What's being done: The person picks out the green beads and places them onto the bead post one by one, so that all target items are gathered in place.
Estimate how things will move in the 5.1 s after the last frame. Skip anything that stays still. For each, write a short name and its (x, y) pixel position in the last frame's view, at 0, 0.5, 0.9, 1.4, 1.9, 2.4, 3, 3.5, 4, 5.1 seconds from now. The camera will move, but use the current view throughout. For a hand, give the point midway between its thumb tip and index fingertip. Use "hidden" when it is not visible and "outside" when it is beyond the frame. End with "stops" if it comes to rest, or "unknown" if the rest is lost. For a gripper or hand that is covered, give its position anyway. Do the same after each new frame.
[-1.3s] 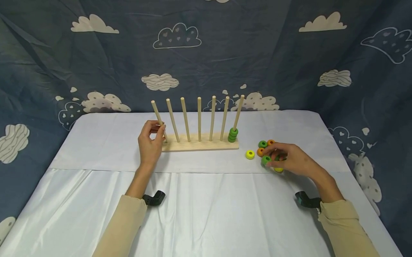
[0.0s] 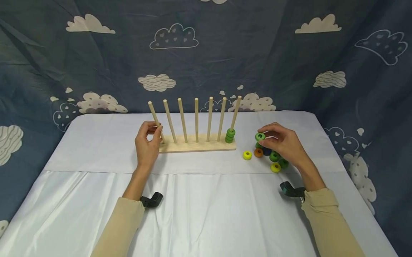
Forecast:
green wooden bead: (260, 137) (257, 129) (253, 122) (250, 112) (247, 102) (249, 90) (241, 91) (240, 92) (232, 128) (232, 128)
right hand: (267, 137) (264, 129) (261, 122) (259, 112) (257, 102) (258, 90) (251, 90) (249, 93) unknown

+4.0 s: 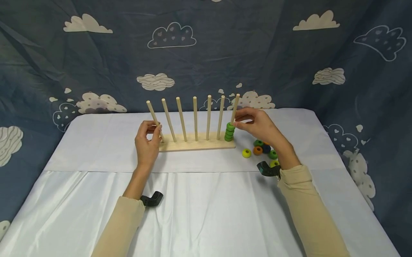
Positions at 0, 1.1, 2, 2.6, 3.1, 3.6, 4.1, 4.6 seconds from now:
green wooden bead: (258, 143) (258, 143) (258, 143) (259, 142) (258, 139) (257, 129) (256, 118) (252, 110)

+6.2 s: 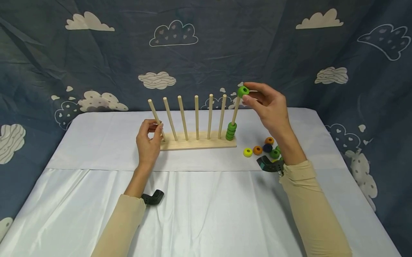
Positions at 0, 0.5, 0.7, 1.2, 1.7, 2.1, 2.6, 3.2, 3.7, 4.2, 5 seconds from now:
green wooden bead: (243, 91) (240, 93) (233, 122) stops
right hand: (253, 92) (249, 93) (250, 94) (256, 102) (264, 111) (272, 117) (277, 125) (283, 133) (285, 139) (289, 142) (288, 147)

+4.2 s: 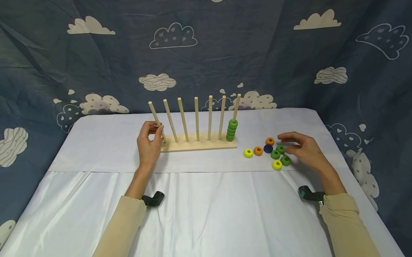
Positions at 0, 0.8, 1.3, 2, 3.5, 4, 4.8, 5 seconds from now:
green wooden bead: (281, 149) (281, 149) (279, 145) (277, 130) (257, 107) (253, 99) (243, 94) (241, 92)
right hand: (289, 142) (288, 147) (285, 141) (284, 128) (266, 107) (262, 99) (252, 95) (250, 93)

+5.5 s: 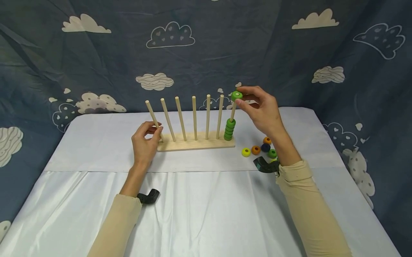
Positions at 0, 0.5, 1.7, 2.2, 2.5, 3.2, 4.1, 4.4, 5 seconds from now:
green wooden bead: (236, 96) (231, 118) stops
right hand: (245, 96) (246, 103) (264, 124) (270, 131) (273, 133) (278, 141) (280, 149) (279, 151) (280, 144)

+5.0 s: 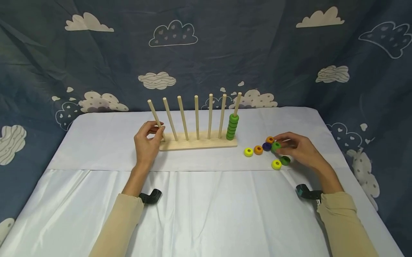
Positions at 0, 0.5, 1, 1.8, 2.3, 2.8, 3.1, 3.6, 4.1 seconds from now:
green wooden bead: (276, 146) (275, 135) (272, 129) (265, 121) (261, 113) (255, 107) (252, 103) (248, 97) (246, 94)
right hand: (282, 144) (282, 133) (279, 128) (272, 121) (269, 114) (264, 107) (261, 103) (258, 98) (256, 94)

